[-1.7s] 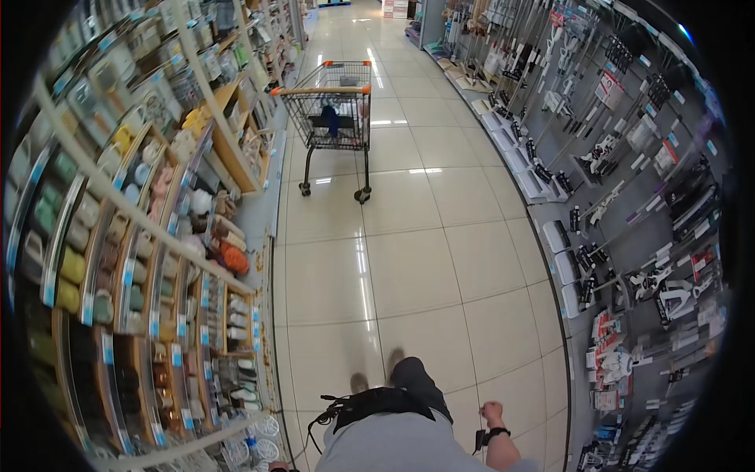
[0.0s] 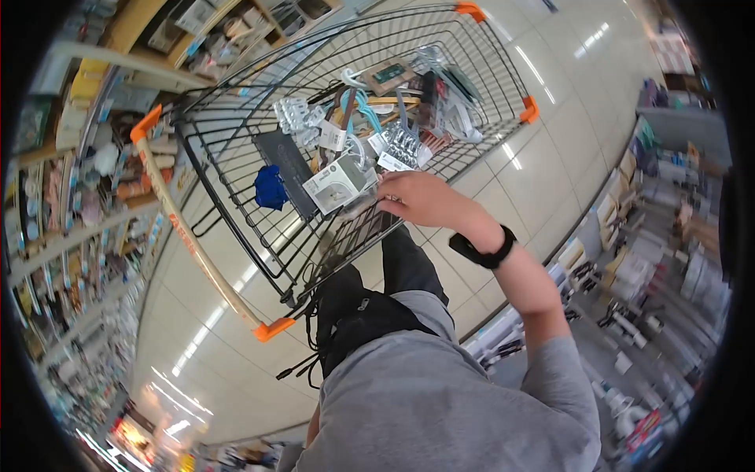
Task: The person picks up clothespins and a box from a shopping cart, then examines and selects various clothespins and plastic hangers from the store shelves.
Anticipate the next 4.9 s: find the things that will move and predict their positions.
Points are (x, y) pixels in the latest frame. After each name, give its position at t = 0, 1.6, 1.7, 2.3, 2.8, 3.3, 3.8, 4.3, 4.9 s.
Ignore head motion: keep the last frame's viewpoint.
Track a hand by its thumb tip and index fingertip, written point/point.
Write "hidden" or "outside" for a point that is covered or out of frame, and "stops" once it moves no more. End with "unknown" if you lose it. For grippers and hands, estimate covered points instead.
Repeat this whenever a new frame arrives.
beige clothespin box with green label: hidden (330, 194) (326, 197) (292, 345) (282, 288) (293, 291) stops
pack of white plastic clothespins: (295, 118) (295, 118) (295, 118) (295, 118) (295, 118) (294, 116) (293, 114) (279, 108) (287, 108)
right hand: (384, 196)/(381, 189) (353, 165)/(346, 169) (354, 163)/(345, 170) (333, 312)/(318, 311) (335, 153)/(338, 150) (299, 113)/(307, 116) (316, 111)/(311, 91) (275, 126)/(282, 104) (289, 123)/(292, 104)

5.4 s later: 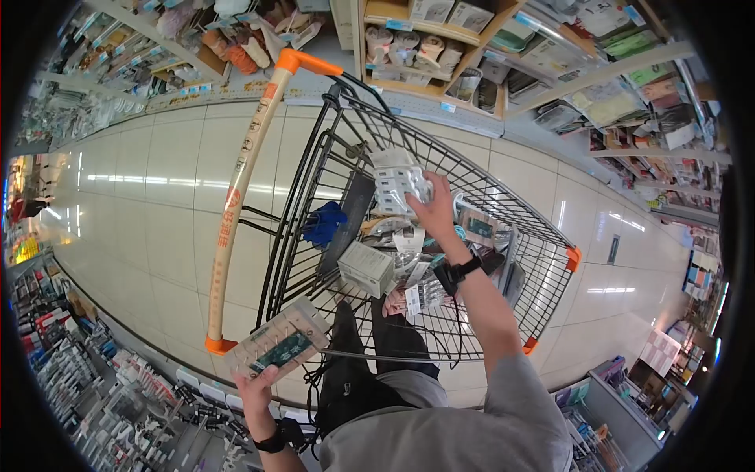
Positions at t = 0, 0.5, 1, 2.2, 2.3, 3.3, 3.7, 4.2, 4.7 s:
shopping cart with orange corners: (399, 236) (399, 236) (399, 236) (395, 249) (390, 233) (233, 263) (144, 264) (111, 222) (71, 222)
beige clothespin box with green label: (278, 345) (272, 368) (212, 424) (96, 360) (82, 339) (56, 319) (54, 311) (39, 279) (31, 260)
pack of white plastic clothespins: (401, 185) (499, 232) (353, 393) (103, 378) (88, 359) (62, 335) (58, 327) (43, 294) (34, 273)
pack of white plastic clothespins: (393, 205) (452, 246) (286, 414) hidden hidden hidden hidden hidden hidden
left hand: (273, 367)/(253, 341) (259, 393)/(232, 352) (204, 435)/(203, 430) (107, 394)/(99, 368) (91, 376)/(86, 350) (64, 348)/(61, 331) (59, 338)/(58, 324) (43, 304)/(43, 295) (33, 282)/(34, 272)
right hand: (409, 197)/(425, 174) (516, 261)/(519, 231) (392, 426)/(383, 370) (259, 259)/(278, 236) (262, 264)/(286, 242) (159, 276)/(168, 264) (101, 269)/(104, 259) (90, 227)/(92, 215) (61, 218)/(62, 207)

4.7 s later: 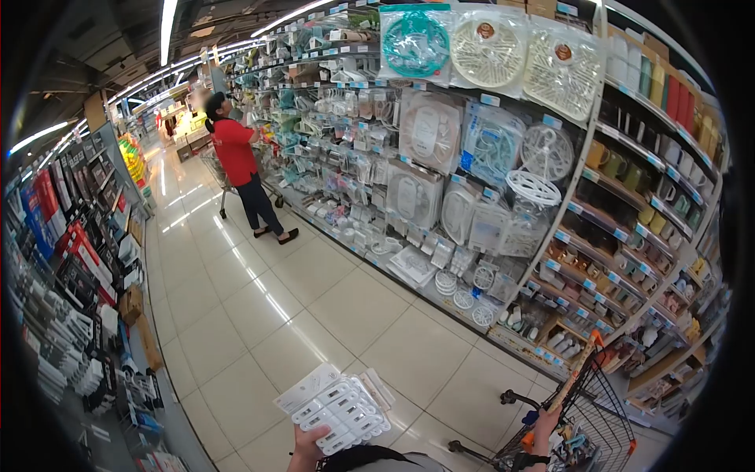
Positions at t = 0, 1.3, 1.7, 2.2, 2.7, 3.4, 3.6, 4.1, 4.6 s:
shopping cart with orange corners: (574, 427) (469, 347) (464, 336) (452, 317) (447, 320) stops
beige clothespin box with green label: (374, 391) (289, 222) (275, 201) (283, 195) hidden hidden hidden (297, 190) (285, 185)
pack of white plastic clothespins: (336, 411) (264, 225) (256, 203) (265, 197) (290, 203) (295, 211) (297, 214) (299, 218) (292, 209)
pack of white plastic clothespins: hidden hidden hidden hidden (279, 210) (276, 204) (277, 200) (279, 201) (271, 197)
left hand: (326, 430)/(323, 402) (254, 227)/(264, 223) (246, 203)/(256, 202) (255, 199)/(266, 196) (280, 202)/(291, 203) (279, 200)/(283, 203) (279, 197)/(284, 200) (276, 197)/(281, 200) (267, 194)/(271, 197)
right hand: (544, 410)/(561, 403) (404, 289)/(416, 295) (397, 278)/(413, 283) (376, 255)/(390, 257) (291, 207)/(308, 205) (297, 210)/(303, 211) (300, 214)/(307, 214) (298, 219)/(305, 221) (289, 209)/(293, 212)

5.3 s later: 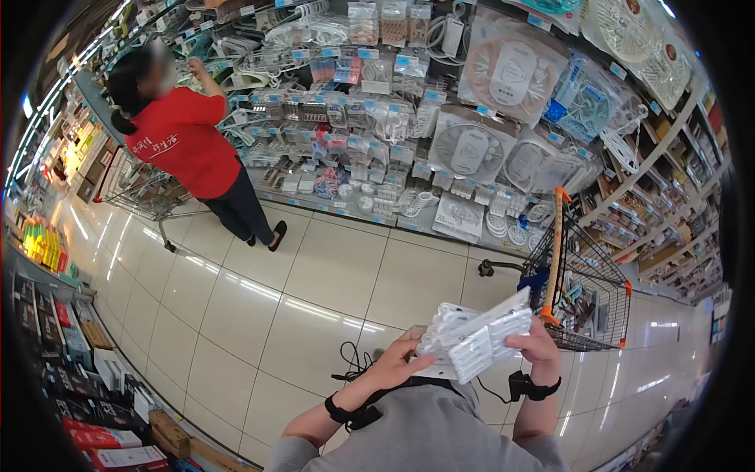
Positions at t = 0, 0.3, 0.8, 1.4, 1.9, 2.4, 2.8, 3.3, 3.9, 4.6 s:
beige clothespin box with green label: (439, 285) (435, 292) (429, 303) (524, 274) (447, 241) (400, 221) (376, 212) (375, 216) hidden hidden
pack of white plastic clothespins: (490, 337) (466, 335) (530, 291) (577, 282) (499, 225) (417, 179) (398, 166) (397, 163) stops
pack of white plastic clothespins: (442, 334) (437, 310) (487, 296) (552, 293) (464, 243) (363, 197) (361, 209) (361, 217) (370, 211) (379, 201)
left hand: (431, 356)/(435, 349) (419, 345)/(422, 335) (425, 317)/(424, 294) (531, 269)/(532, 276) (457, 238)/(460, 237) (350, 201)/(353, 201) (347, 210)/(350, 210) (348, 218)/(350, 217) (359, 216)/(361, 214) (366, 221)/(368, 212)
right hand: (508, 341)/(504, 312) (487, 336)/(486, 310) (536, 304)/(530, 286) (580, 295)/(576, 284) (510, 238)/(502, 229) (424, 187)/(429, 185) (404, 172)/(408, 169) (403, 165)/(406, 163) (385, 198)/(387, 190) (394, 203)/(394, 200)

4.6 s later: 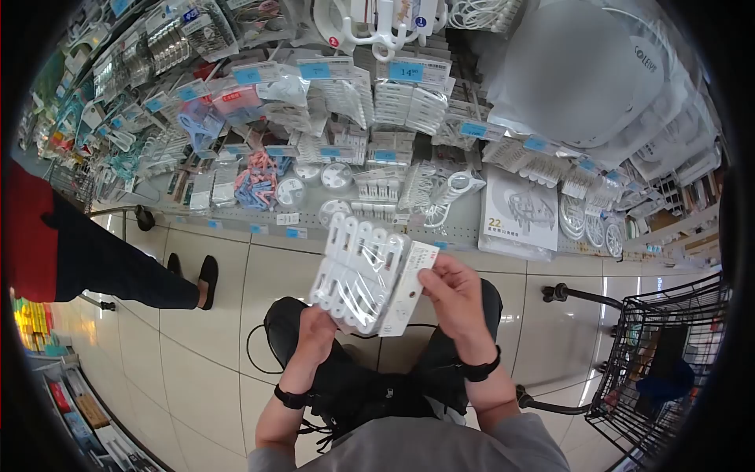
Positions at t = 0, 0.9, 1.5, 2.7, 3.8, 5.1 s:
beige clothespin box with green label: hidden hidden (352, 309) (348, 317) (237, 232) hidden
pack of white plastic clothespins: (369, 277) (381, 300) (412, 137) (400, 108) (398, 110) hidden
left hand: (339, 325)/(340, 295) (363, 318)/(363, 298) (343, 325)/(334, 303) (343, 330)/(335, 310) (219, 266)/(229, 263) (207, 234)/(213, 238)
right hand: (423, 276)/(419, 260) (422, 276)/(413, 267) (452, 104)/(441, 108) (437, 91)/(454, 87) (335, 236)/(327, 218) (411, 250)/(408, 247)

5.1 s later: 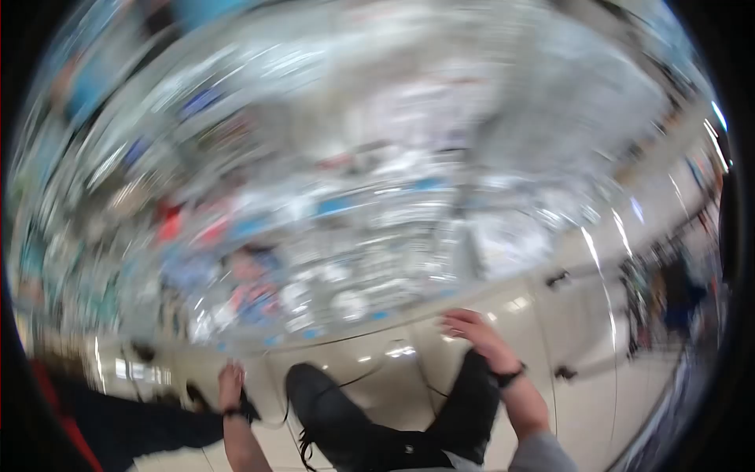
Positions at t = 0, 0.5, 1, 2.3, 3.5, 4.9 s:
shopping cart with orange corners: (661, 301) (661, 301) (661, 301) (693, 291) hidden hidden
left hand: (229, 364)/(236, 365) (358, 390)/(354, 393) unknown
right hand: (452, 321)/(445, 317) (695, 309)/(679, 299) unknown

